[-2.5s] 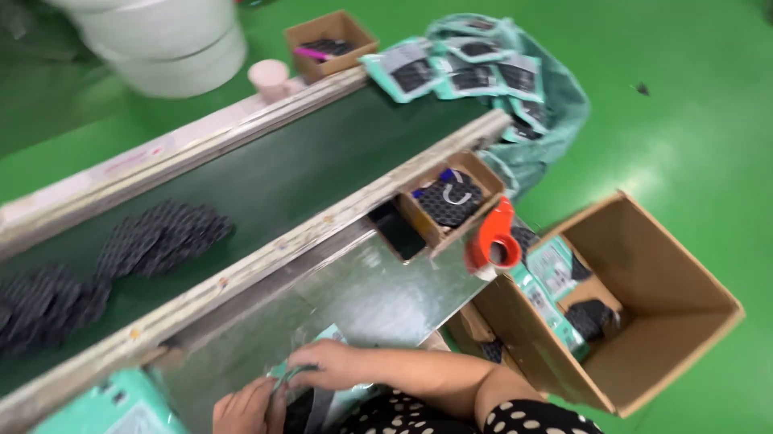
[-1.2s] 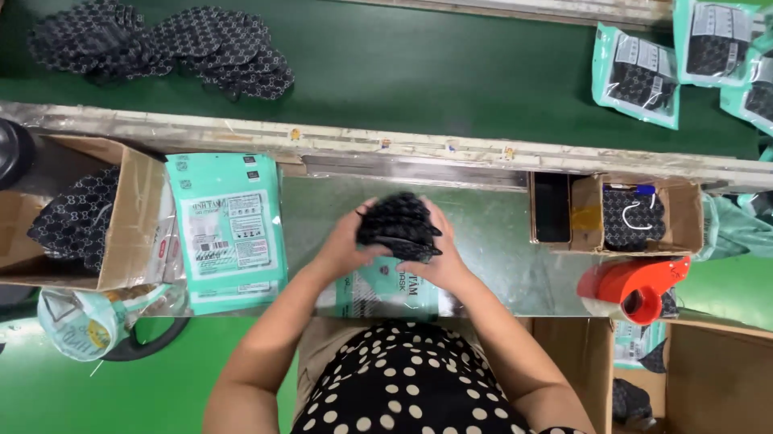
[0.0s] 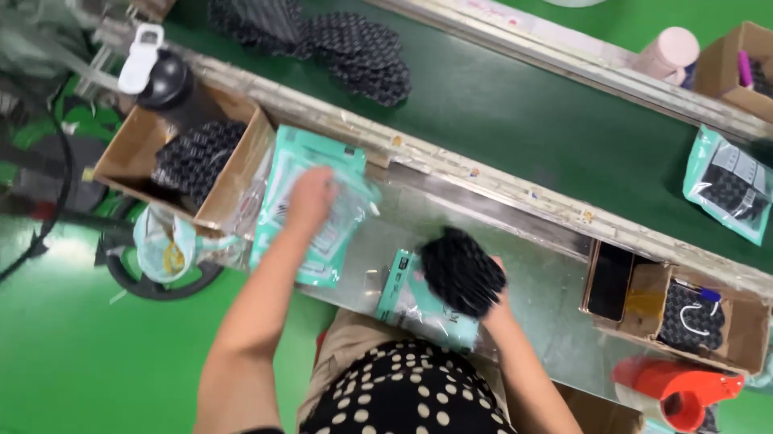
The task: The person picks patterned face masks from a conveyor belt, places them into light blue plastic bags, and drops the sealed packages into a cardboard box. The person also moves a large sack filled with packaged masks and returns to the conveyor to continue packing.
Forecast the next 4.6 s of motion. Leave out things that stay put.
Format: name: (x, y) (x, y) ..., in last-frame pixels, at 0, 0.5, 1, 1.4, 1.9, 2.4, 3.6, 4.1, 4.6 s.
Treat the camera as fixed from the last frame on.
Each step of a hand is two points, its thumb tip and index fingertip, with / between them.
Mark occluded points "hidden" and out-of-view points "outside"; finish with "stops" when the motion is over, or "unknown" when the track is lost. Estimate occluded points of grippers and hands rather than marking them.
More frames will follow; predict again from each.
light blue mask bag: (324, 207) (434, 219) (448, 269) (463, 252) (475, 221) (684, 165) stops
light blue mask bag: hidden (351, 178) (351, 178) (351, 178) (351, 178) (351, 178) (303, 205) (374, 239) (419, 251)
light blue mask bag: hidden hidden hidden hidden hidden hidden hidden (378, 192) (418, 191)
stack of black patterned masks: (461, 272) (476, 246) (450, 277) (449, 262) (465, 223) (681, 173) stops
stack of black patterned masks: (360, 57) (360, 57) (360, 57) (360, 57) (360, 57) (461, 99) (450, 270) (451, 258) (454, 249)
left hand: (346, 196)/(338, 188) (418, 254)/(427, 238) (444, 250)/(443, 247) (447, 247)/(446, 237) (443, 208)/(446, 195) (454, 142)/(466, 119) (314, 168)/(309, 156) (376, 243)/(382, 234) (408, 236)/(408, 227)
right hand: (457, 281)/(458, 267) (431, 272)/(433, 261) (424, 291)/(427, 281) (452, 254)/(454, 240) (486, 241)/(488, 237) (489, 276)/(488, 268) (451, 280)/(450, 259) (434, 272)/(440, 245) (422, 275)/(423, 257)

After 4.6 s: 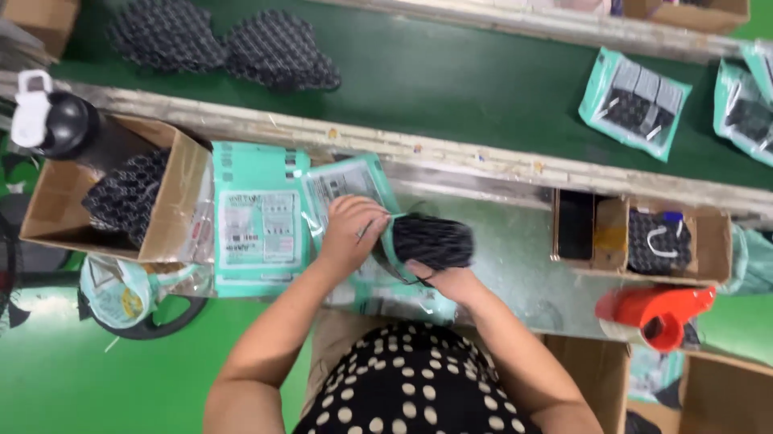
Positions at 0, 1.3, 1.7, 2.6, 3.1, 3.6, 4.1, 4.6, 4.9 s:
light blue mask bag: (380, 251) (414, 272) (406, 260) (695, 135) stops
light blue mask bag: (347, 193) (347, 193) (347, 193) (347, 193) (347, 193) (347, 193) (350, 200) (387, 211) (391, 249)
stack of black patterned masks: (431, 241) (413, 276) (400, 264) (698, 151) stops
stack of black patterned masks: (280, 51) (280, 51) (280, 51) (364, 41) (442, 234) (460, 241) (456, 247) (455, 230) (429, 248)
left hand: (388, 232)/(387, 222) (411, 252)/(413, 246) (401, 238)/(397, 234) (365, 86)/(352, 46) (414, 269)/(418, 206) (386, 231)/(405, 209) (377, 210)/(375, 201) (405, 246)/(413, 230) (403, 225)/(402, 224)
right hand: (412, 267)/(412, 250) (420, 256)/(418, 250) (424, 262)/(432, 257) (439, 264)/(443, 253) (433, 270)/(458, 231) (441, 264)/(455, 235) (445, 265)/(454, 244) (421, 258)/(422, 245) (415, 275)/(415, 258)

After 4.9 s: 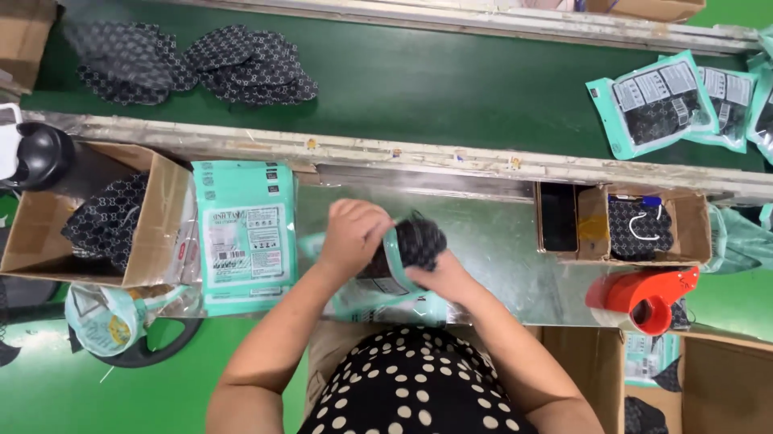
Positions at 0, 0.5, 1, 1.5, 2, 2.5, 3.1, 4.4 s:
light blue mask bag: (362, 259) (378, 263) (396, 263) (648, 67) stops
light blue mask bag: (245, 233) (245, 233) (245, 233) (245, 233) (245, 233) (245, 233) (251, 242) (369, 281)
stack of black patterned masks: (413, 245) (382, 267) (391, 265) (541, 71) stops
stack of black patterned masks: (251, 65) (251, 65) (251, 65) (282, 43) (430, 208) (404, 245) (430, 255) (390, 276)
left hand: (388, 222)/(387, 222) (397, 233)/(390, 230) (405, 243)/(401, 232) (339, 100)/(298, 31) (394, 238)/(419, 218) (398, 262)/(386, 207) (278, 202)/(265, 199) (393, 248)/(391, 242)
right hand: (408, 270)/(405, 253) (412, 264)/(413, 246) (421, 252)/(423, 247) (455, 248)/(451, 238) (441, 238)/(445, 208) (417, 276)/(444, 213) (436, 260)/(429, 242) (395, 283)/(394, 273)

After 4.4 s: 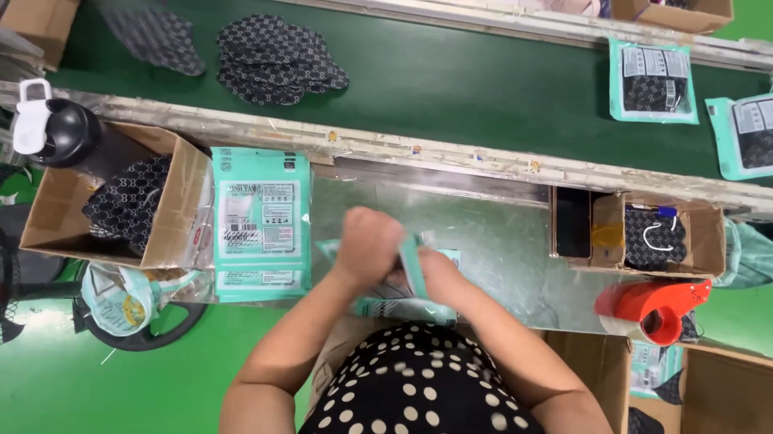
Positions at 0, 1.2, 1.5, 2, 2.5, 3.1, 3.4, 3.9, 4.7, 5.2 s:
light blue mask bag: (380, 265) (521, 172) (590, 102) stops
light blue mask bag: (262, 215) (262, 215) (262, 215) (262, 215) (262, 215) (262, 215) (262, 215) (277, 201) (367, 253) (371, 333)
stack of black patterned masks: (399, 268) (533, 166) (587, 111) stops
stack of black patterned masks: (278, 60) (278, 60) (353, 21) (460, 210) (429, 225) (423, 239) (422, 237) (423, 258) (424, 259) (418, 338)
left hand: (400, 245)/(399, 239) (372, 131)/(355, 92) (351, 74)/(344, 56) (405, 259)/(389, 192) (401, 248)/(405, 204) (401, 255)/(408, 210) (401, 248)/(426, 228) (290, 174)/(277, 167) (360, 262)/(356, 226) (332, 279)/(331, 273)
right hand: (398, 281)/(398, 271) (506, 229)/(497, 226) (478, 254)/(481, 239) (455, 239)/(467, 214) (426, 262)/(454, 213) (421, 260)/(428, 223) (426, 257)/(424, 232) (436, 257)/(437, 239) (385, 279)/(383, 269) (357, 341)/(365, 322)

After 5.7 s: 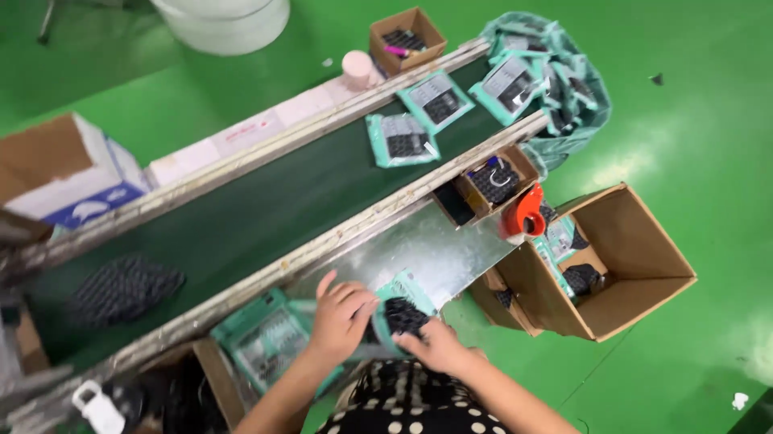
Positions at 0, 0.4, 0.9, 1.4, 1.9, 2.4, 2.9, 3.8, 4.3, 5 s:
light blue mask bag: (435, 101) (435, 101) (435, 101) (435, 101) (435, 101) (435, 101) (435, 101) (435, 101) (313, 71) (409, 93)
light blue mask bag: (377, 332) (484, 366) (668, 412) (748, 339) (672, 190) (615, 88) (517, 44) (452, 72) stops
stack of black patterned masks: (441, 106) (441, 106) (441, 106) (441, 106) (441, 106) (441, 106) (441, 106) (441, 106) (317, 76) (415, 100)
stack of black patterned masks: (405, 318) (455, 368) (572, 390) (605, 289) (629, 216) (582, 116) (500, 70) (441, 83) stops
left hand: (375, 303)/(378, 301) (482, 342)/(484, 338) (659, 387)/(652, 372) (757, 340)/(753, 333) (686, 175)/(678, 172) (631, 57)/(625, 60) (529, 24)/(517, 21) (436, 59)/(405, 61) (428, 74)/(399, 85) (459, 93)/(459, 117)
right hand: (399, 343)/(400, 332) (450, 370)/(457, 363) (637, 425)/(637, 401) (720, 345)/(719, 339) (663, 197)/(662, 196) (615, 86)/(614, 88) (506, 33)/(507, 35) (428, 66)/(395, 65) (330, 37)/(292, 22) (434, 58)/(412, 71)

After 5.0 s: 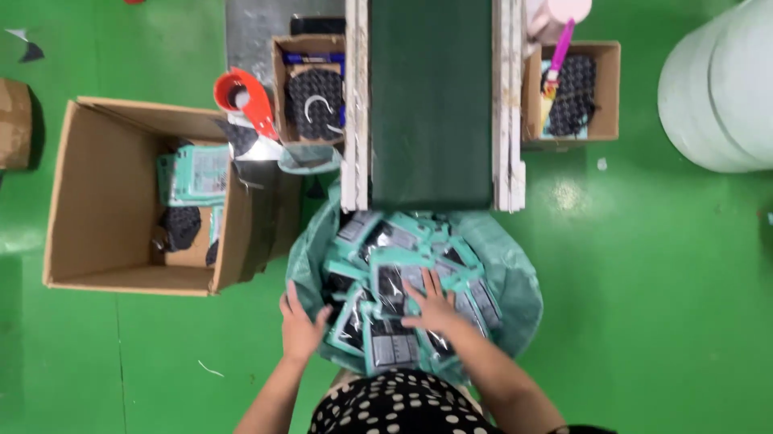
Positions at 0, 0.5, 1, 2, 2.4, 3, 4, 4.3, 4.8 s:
light blue mask bag: (405, 285) (390, 269) hidden hidden hidden hidden hidden hidden hidden
stack of black patterned masks: (391, 287) (377, 272) hidden hidden hidden hidden hidden hidden hidden
large teal woven sack: (413, 295) (405, 280) (414, 325) (397, 286) (379, 334) (391, 334) (417, 283) (410, 259) (416, 200)
left hand: (329, 311)/(289, 283) (298, 324)/(291, 337) (267, 326)/(275, 340) (341, 335)/(336, 317) (291, 346)/(270, 351) (301, 350)/(267, 344) (301, 321)/(286, 311) (302, 296)/(278, 283) (313, 202)/(286, 193)
right hand: (409, 320)/(407, 282) (520, 326)/(537, 315) (578, 317)/(577, 298) (447, 378)/(461, 349) (503, 341)/(526, 337) (496, 349)/(525, 326) (532, 304)/(550, 278) (532, 280)/(541, 250) (535, 179)/(543, 163)

